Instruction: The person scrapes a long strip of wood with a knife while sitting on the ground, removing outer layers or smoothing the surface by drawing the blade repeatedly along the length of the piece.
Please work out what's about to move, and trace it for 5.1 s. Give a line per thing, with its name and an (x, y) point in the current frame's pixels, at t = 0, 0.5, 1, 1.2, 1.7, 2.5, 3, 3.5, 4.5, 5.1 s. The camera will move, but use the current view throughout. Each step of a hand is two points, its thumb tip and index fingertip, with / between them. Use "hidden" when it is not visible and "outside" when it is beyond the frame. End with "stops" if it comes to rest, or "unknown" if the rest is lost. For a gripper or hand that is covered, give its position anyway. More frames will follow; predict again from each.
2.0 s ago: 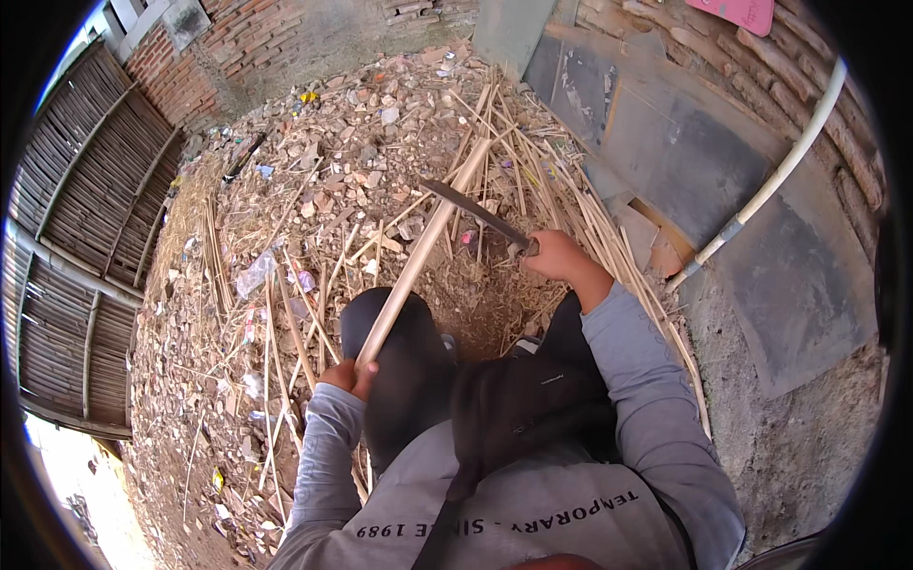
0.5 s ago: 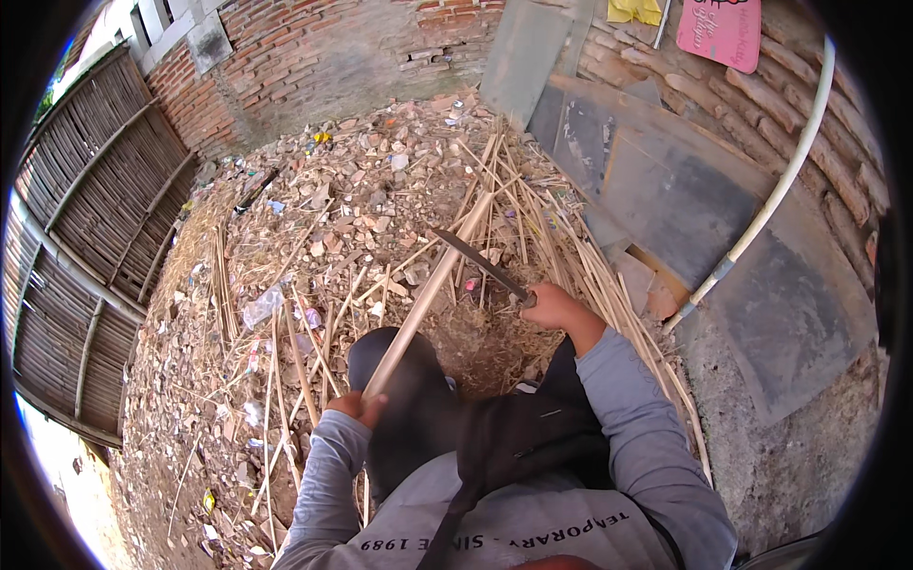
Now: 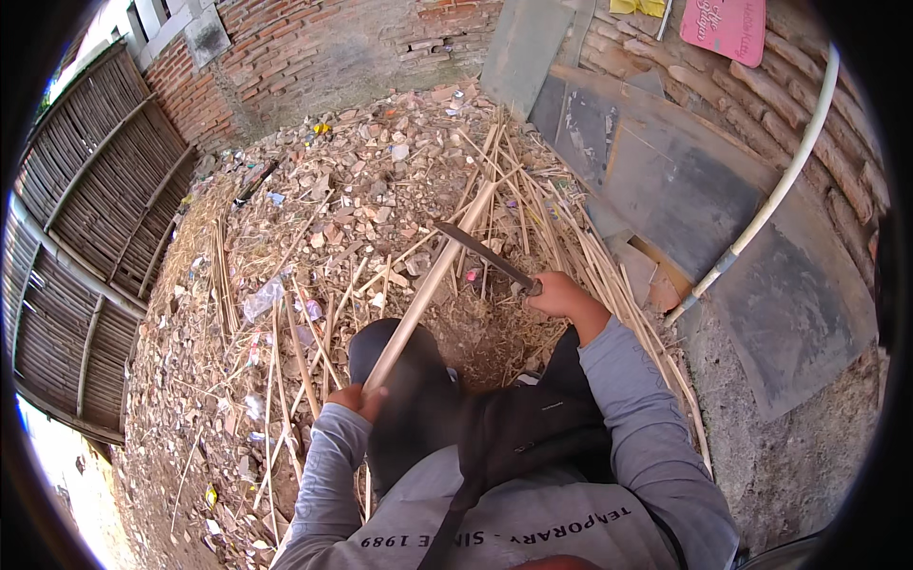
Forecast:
machete-style knife: (489, 256) (483, 267) (477, 273) (476, 273) (477, 273) (476, 274) (472, 272) (472, 273) (472, 273) (465, 274)

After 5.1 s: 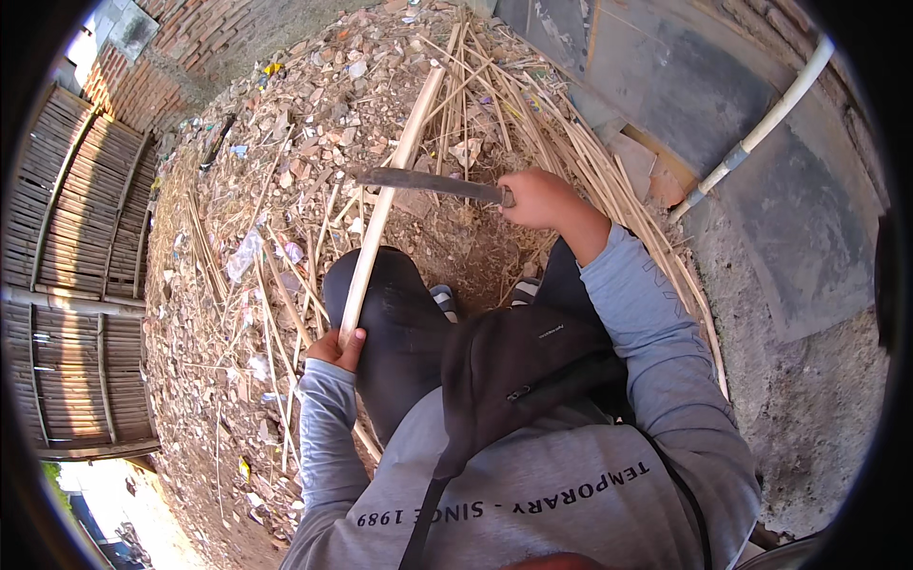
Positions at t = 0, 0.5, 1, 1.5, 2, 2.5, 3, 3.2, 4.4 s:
machete-style knife: (437, 182) (450, 176) (460, 162) (457, 155) (443, 176) (436, 188) (457, 150) (446, 168) (445, 173)
right hand: (508, 213)/(508, 195) (516, 210)/(513, 195) (518, 207)/(519, 193) (515, 187)/(523, 169) (510, 198)/(514, 181) (507, 204)/(509, 187) (514, 191)/(523, 177) (510, 198)/(519, 184) (502, 202)/(517, 189)

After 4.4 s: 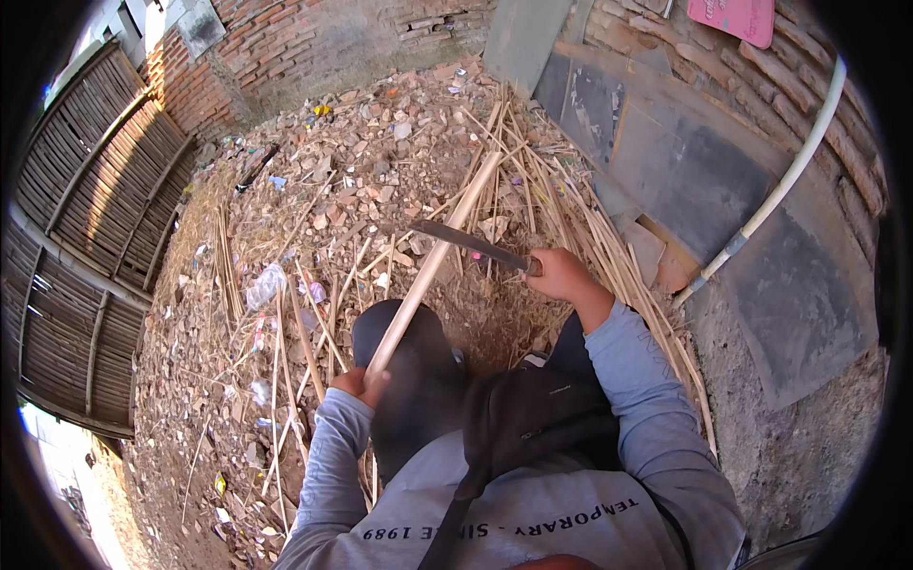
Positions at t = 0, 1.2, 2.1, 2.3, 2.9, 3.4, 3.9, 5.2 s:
machete-style knife: (478, 245) (477, 244) (478, 246) (476, 245) (469, 261) (466, 267) (473, 250) (470, 262)

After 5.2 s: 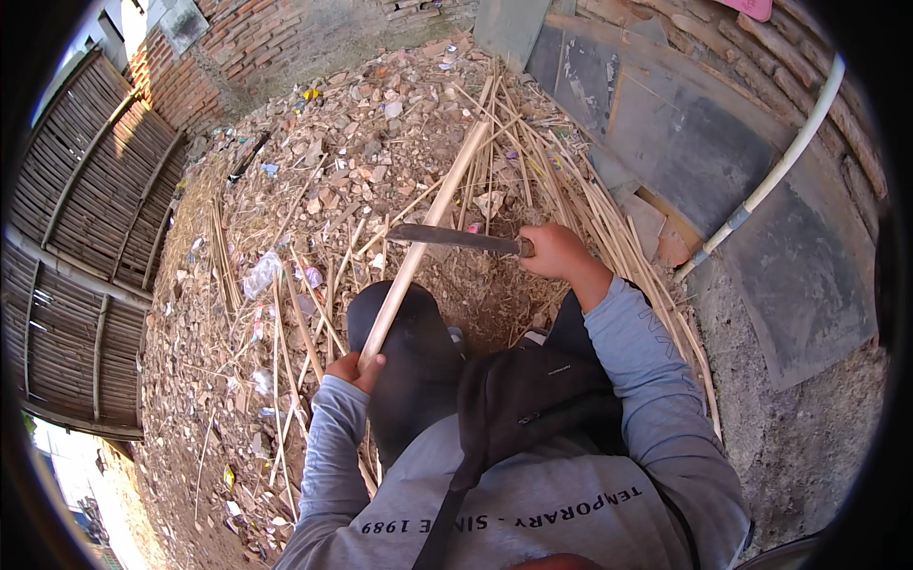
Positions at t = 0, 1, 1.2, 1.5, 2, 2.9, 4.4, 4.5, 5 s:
long pale bamboo strip: (421, 241) (419, 242) (417, 244) (419, 241) (418, 238) (418, 245) (394, 207) (392, 205) (447, 210)
machete-style knife: (464, 239) (462, 239) (462, 238) (460, 239) (460, 238) (465, 227) (424, 221) (407, 237) (421, 181)
left hand: (386, 356)/(370, 367) (382, 357)/(372, 367) (381, 357)/(371, 368) (382, 358)/(374, 363) (377, 358)/(370, 369) (385, 361)/(368, 361) (359, 343)/(340, 338) (355, 343)/(336, 334) (383, 344)/(365, 312)
right hand: (524, 259)/(529, 247) (524, 259)/(528, 250) (523, 260)/(529, 251) (521, 262)/(527, 252) (519, 266)/(526, 255) (529, 258)/(530, 244) (494, 244)/(490, 226) (479, 259)/(475, 238) (475, 254)/(462, 233)

